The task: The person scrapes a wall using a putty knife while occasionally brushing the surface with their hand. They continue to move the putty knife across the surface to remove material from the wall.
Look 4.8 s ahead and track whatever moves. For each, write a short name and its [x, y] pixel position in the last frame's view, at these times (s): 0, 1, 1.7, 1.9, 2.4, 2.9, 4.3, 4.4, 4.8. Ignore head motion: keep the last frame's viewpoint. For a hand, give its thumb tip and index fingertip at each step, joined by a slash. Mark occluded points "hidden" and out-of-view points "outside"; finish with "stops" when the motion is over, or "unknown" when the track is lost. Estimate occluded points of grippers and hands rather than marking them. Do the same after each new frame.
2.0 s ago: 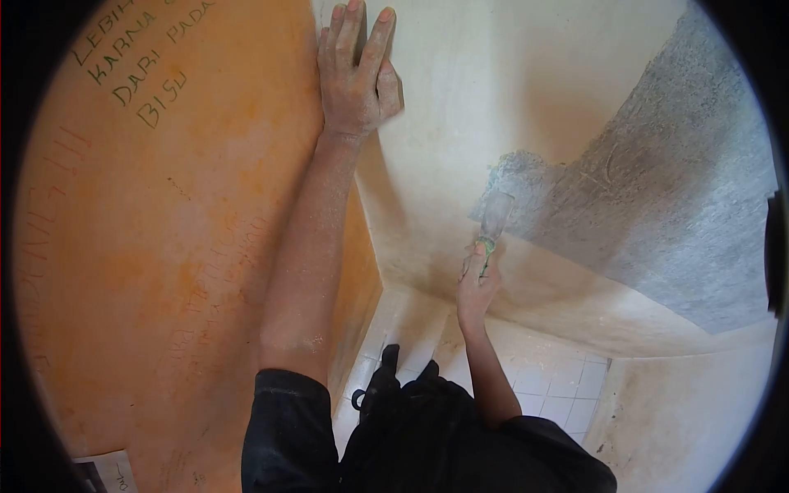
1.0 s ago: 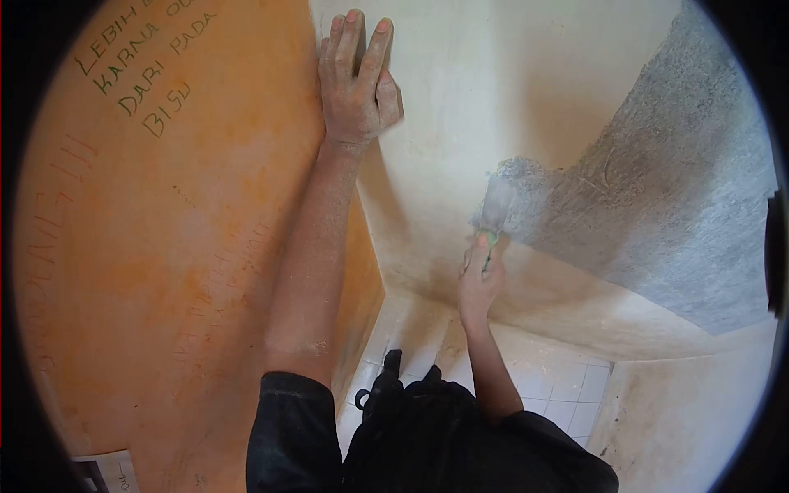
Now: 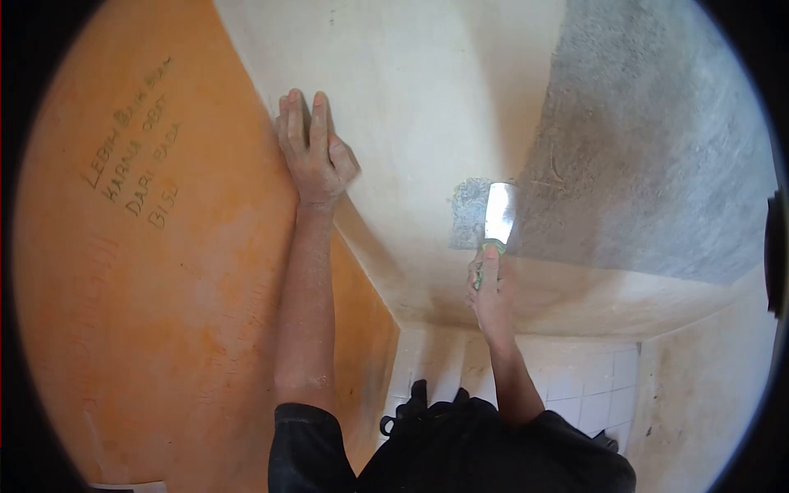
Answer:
putty knife with green handle: [496, 234] [526, 192] [498, 239] [501, 238] [510, 234] [510, 238] [488, 228] [495, 236] [487, 227]
right hand: [490, 252]/[477, 272] [508, 226]/[492, 236] [516, 247]/[489, 268] [517, 250]/[490, 275] [529, 246]/[500, 274] [525, 244]/[496, 272] [508, 238]/[480, 272] [512, 240]/[484, 273] [509, 237]/[478, 266]

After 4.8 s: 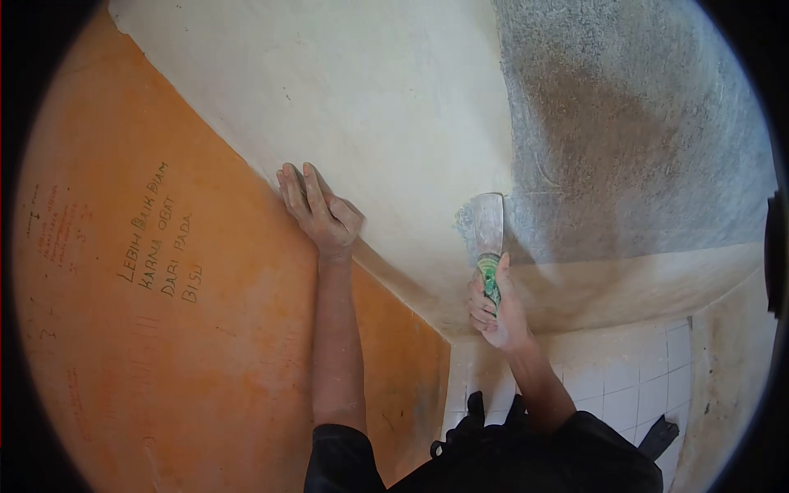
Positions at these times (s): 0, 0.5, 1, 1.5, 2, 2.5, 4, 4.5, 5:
putty knife with green handle: [489, 250] [514, 220] [522, 253] [526, 253] [528, 251] [531, 243] [521, 203] [505, 242] [517, 244]
left hand: [328, 195]/[304, 165] [330, 193]/[307, 164] [330, 194]/[305, 164] [330, 194]/[308, 165] [333, 194]/[306, 166] [331, 195]/[307, 165] [341, 208]/[317, 181] [511, 270]/[497, 249] [529, 264]/[509, 246]
right hand: [512, 256]/[486, 290] [533, 238]/[505, 271] [538, 260]/[513, 292] [543, 257]/[516, 291] [547, 251]/[520, 287] [551, 244]/[524, 282] [545, 214]/[517, 257] [523, 254]/[497, 264] [661, 238]/[660, 227]

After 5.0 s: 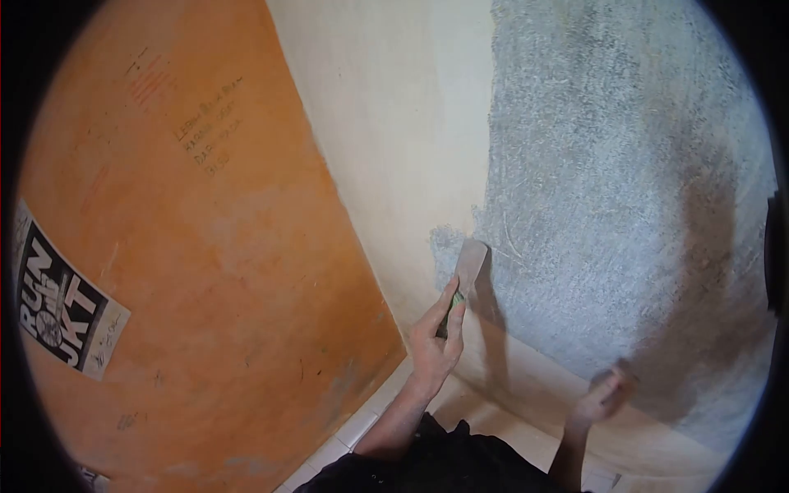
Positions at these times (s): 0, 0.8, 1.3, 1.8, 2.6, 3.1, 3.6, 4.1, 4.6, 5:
putty knife with green handle: [461, 286] [463, 251] [454, 292] [443, 289] [435, 283] [438, 279] [479, 245] [433, 284] [427, 279] [425, 281]
left hand: [460, 308]/[454, 283] [453, 280]/[446, 253] [452, 303]/[445, 280] [445, 302]/[437, 279] [433, 295]/[425, 271] [437, 295]/[429, 272] [470, 274]/[459, 239] [429, 297]/[439, 294] [411, 287]/[438, 289] [409, 287]/[436, 294]
right hand: [609, 378]/[617, 368] [651, 379]/[683, 377] [650, 380]/[680, 376] [649, 382]/[679, 377] [650, 379]/[678, 373] [650, 379]/[677, 374] [647, 384]/[676, 378] [643, 379]/[678, 380] unknown

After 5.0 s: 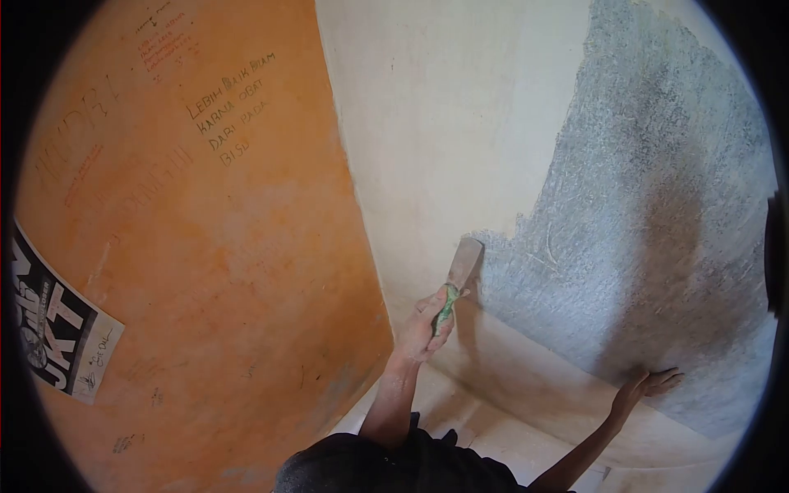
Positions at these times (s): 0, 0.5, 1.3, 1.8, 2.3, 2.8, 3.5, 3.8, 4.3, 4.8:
putty knife with green handle: [455, 285] [456, 283] [457, 282] [461, 264] [452, 281] [459, 281] [458, 277] [458, 277] [460, 278] [455, 271]
left hand: [440, 291]/[464, 297] [439, 285]/[464, 293] [441, 283]/[460, 300] [442, 269]/[466, 282] [439, 280]/[456, 298] [447, 281]/[464, 297] [443, 281]/[461, 291] [442, 285]/[459, 301] [449, 275]/[466, 294] [441, 267]/[459, 286]

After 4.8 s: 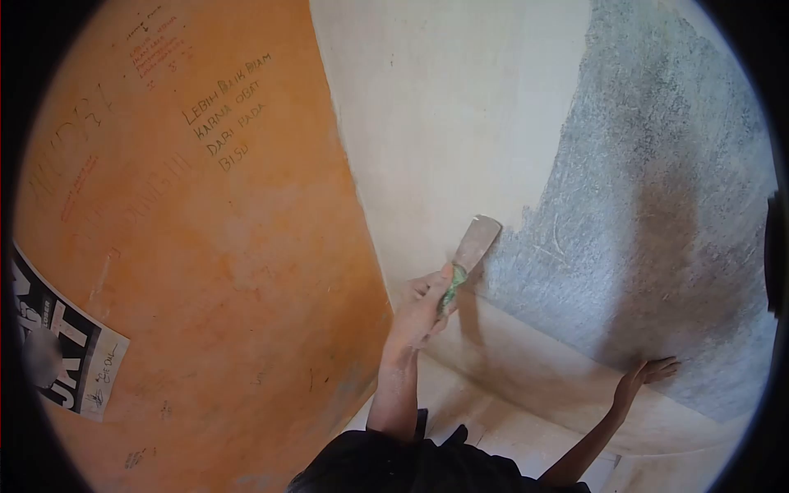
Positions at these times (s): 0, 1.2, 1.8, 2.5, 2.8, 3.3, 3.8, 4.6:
putty knife with green handle: [464, 266] [464, 262] [460, 290] [464, 286] [459, 280] [455, 272] [461, 266] [461, 259]
left hand: [449, 263]/[468, 281] [448, 268]/[468, 279] [443, 287]/[460, 299] [446, 284]/[471, 303] [442, 275]/[460, 302] [436, 270]/[454, 297] [440, 266]/[460, 296] [442, 258]/[460, 289]

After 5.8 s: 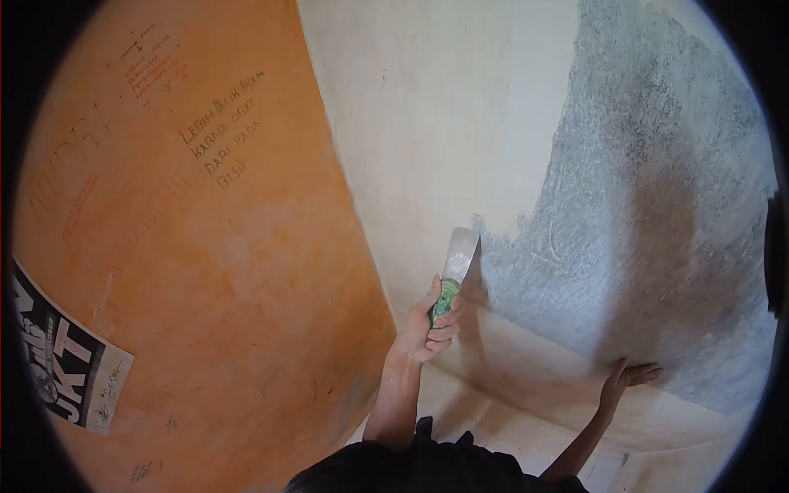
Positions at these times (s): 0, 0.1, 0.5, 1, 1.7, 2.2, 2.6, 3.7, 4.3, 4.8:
putty knife with green handle: [451, 279] [448, 278] [457, 264] [461, 274] [461, 286] [467, 292] [469, 289] hidden [483, 260] [486, 277]
left hand: [430, 278]/[450, 307] [428, 276]/[448, 307] [434, 265]/[456, 296] [440, 274]/[459, 306] [440, 284]/[461, 309] [447, 285]/[468, 313] [449, 285]/[472, 314] unknown

